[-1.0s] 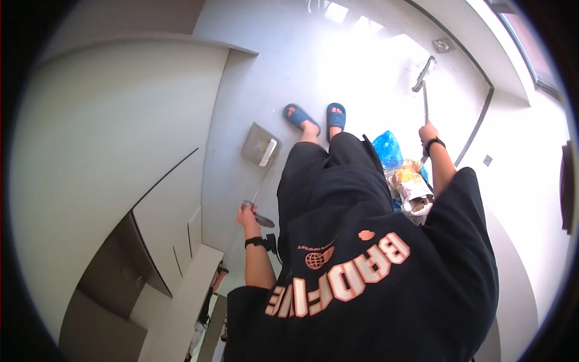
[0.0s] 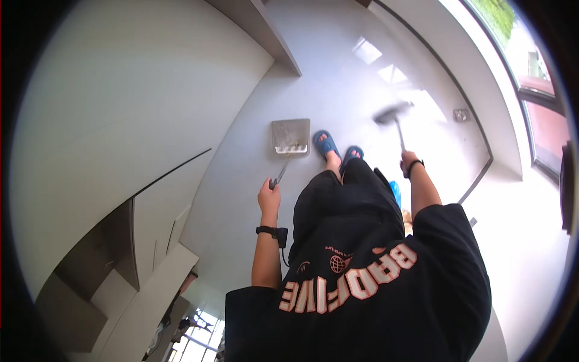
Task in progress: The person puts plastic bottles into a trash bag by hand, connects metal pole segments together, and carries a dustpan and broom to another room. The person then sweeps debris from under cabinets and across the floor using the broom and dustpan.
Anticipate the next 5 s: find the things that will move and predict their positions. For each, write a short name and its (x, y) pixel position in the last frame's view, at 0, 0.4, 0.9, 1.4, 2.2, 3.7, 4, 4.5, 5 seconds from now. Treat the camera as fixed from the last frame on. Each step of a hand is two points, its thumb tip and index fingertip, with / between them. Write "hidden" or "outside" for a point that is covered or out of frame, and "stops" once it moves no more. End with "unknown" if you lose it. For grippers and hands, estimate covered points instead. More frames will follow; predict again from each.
gray long-handled broom: (400, 134) (433, 197) (386, 163) (214, 85) (209, 28) outside outside outside (135, 17)
gray long-handled dustpan: (290, 138) (294, 160) (278, 129) (262, 105) stops
left hand: (277, 185)/(269, 178) (284, 197)/(279, 185) (258, 159)/(253, 147) (203, 111)/(197, 107) (224, 38)/(217, 39) outside outside outside (153, 13)/(152, 15)
right hand: (400, 155)/(399, 156) (427, 214)/(425, 218) (386, 205)/(392, 193) (238, 126)/(246, 109) (200, 39)/(210, 39) outside outside outside outside/(148, 4)

